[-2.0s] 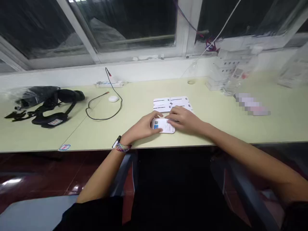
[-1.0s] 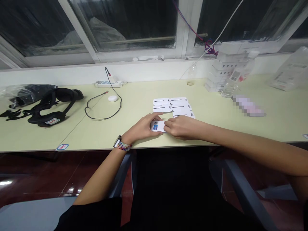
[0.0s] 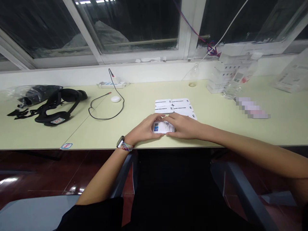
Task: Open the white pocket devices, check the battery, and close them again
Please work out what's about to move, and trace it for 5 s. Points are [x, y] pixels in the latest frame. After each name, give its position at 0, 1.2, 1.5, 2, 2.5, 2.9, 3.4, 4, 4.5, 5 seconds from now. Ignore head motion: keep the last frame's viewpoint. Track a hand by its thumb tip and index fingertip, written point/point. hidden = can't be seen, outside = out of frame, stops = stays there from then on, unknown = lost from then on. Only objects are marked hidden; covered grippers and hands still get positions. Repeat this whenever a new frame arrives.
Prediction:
white back cover with blue label: [164, 126] [184, 110] [181, 112] [184, 110] stops
black battery: hidden [164, 127] [164, 127] [159, 129] [161, 130] [164, 130] [164, 127] [170, 120] [184, 127] [183, 127]
left hand: [163, 134]/[166, 116] [157, 135]/[160, 113] [158, 135]/[160, 114] [159, 135]/[160, 114] [159, 136]/[157, 111] [159, 135]/[158, 112] [158, 135]/[157, 110] [159, 135]/[158, 111] stops
right hand: [167, 133]/[161, 120] [186, 108]/[182, 108] [182, 108]/[178, 110] [159, 125]/[159, 129] [158, 128]/[161, 128] [158, 123]/[159, 125] [158, 131]/[157, 128] [172, 126]/[170, 120] [192, 131]/[192, 125] [192, 131]/[189, 124]

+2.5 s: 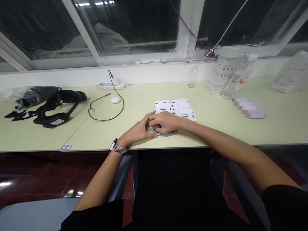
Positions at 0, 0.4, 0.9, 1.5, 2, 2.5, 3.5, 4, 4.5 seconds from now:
black battery: [162, 130] [164, 131] [164, 127] [170, 121] [184, 127] [183, 127] [180, 125] [168, 124] [164, 129]
right hand: [158, 128]/[161, 128] [158, 124]/[159, 126] [158, 131]/[157, 128] [172, 126]/[170, 121] [192, 131]/[191, 125] [191, 131]/[189, 124] [186, 127]/[186, 119] [166, 127]/[164, 119] [165, 127]/[158, 120]

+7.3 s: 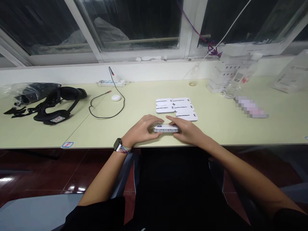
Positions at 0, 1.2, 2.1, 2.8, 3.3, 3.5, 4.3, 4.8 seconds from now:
white pocket device: [166, 129] [167, 125] [168, 103] [164, 95] [166, 97] [167, 99] [166, 101] [165, 101]
white pocket device: [164, 101] [164, 101] [164, 101] [164, 101] [166, 105] [168, 107] stops
white pocket device: [165, 108] [165, 108] [165, 108] [165, 108] [166, 112] [166, 114] [166, 117] [166, 118]
left hand: [162, 132]/[166, 124] [163, 129]/[166, 124] [167, 111]/[171, 97] [166, 96]/[166, 91] unknown
right hand: [175, 132]/[165, 117] [171, 130]/[166, 124] [180, 108]/[177, 99] [180, 109]/[177, 105] stops

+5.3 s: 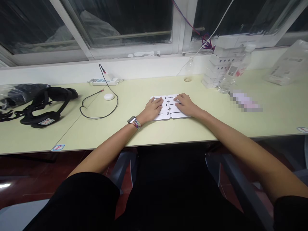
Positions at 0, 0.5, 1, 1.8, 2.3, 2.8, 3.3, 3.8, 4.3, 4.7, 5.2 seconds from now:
left hand: [161, 105]/[165, 101] [162, 105]/[165, 101] [162, 106]/[166, 101] [161, 106]/[165, 101] [161, 105]/[165, 100] [145, 101]/[146, 99] stops
right hand: [176, 104]/[173, 102] [175, 104]/[172, 103] [175, 104]/[172, 103] [175, 104]/[172, 103] [176, 102]/[173, 100] [190, 99]/[188, 96] stops

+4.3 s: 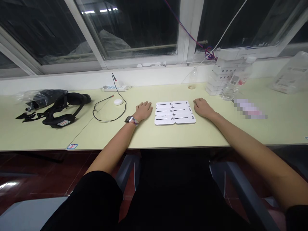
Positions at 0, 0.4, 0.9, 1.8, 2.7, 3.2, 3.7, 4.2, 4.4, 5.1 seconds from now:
white pocket device: [185, 119] [185, 119] [185, 119] [185, 119] [187, 127] [175, 136] stops
left hand: [152, 107]/[152, 104] [152, 106]/[152, 104] [152, 106]/[152, 104] [152, 107]/[152, 104] [147, 112]/[151, 113] [175, 141]/[183, 128] [173, 137]/[177, 127] [173, 143]/[176, 125] stops
right hand: [195, 105]/[193, 103] [194, 105]/[192, 103] [194, 105]/[192, 103] [193, 105]/[192, 103] [191, 134]/[184, 127] [181, 135]/[176, 133] [185, 141]/[177, 132] [189, 139]/[182, 138] [189, 138]/[185, 141] [189, 135]/[184, 140]

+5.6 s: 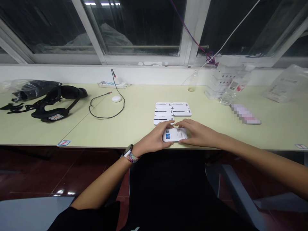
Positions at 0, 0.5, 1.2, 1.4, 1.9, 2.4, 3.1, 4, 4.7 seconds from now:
white back cover with blue label: [175, 134] [182, 107] [165, 112] stops
black battery: hidden [175, 134] [175, 134] [175, 134] [169, 134] [170, 134] [173, 133] [193, 133] [193, 134]
left hand: [173, 143]/[176, 121] [174, 143]/[169, 111] [173, 142]/[175, 122] [171, 143]/[172, 120] [169, 141]/[165, 112] [169, 142]/[164, 112] [170, 141]/[167, 114] [168, 142]/[168, 119] [168, 142]/[169, 119]
right hand: [180, 141]/[175, 128] [191, 109]/[189, 111] [167, 113]/[166, 116] [172, 117]/[171, 120] [172, 135]/[172, 137] [170, 136]/[171, 135] [169, 138]/[167, 135] [202, 136]/[201, 130] [201, 137]/[199, 128]

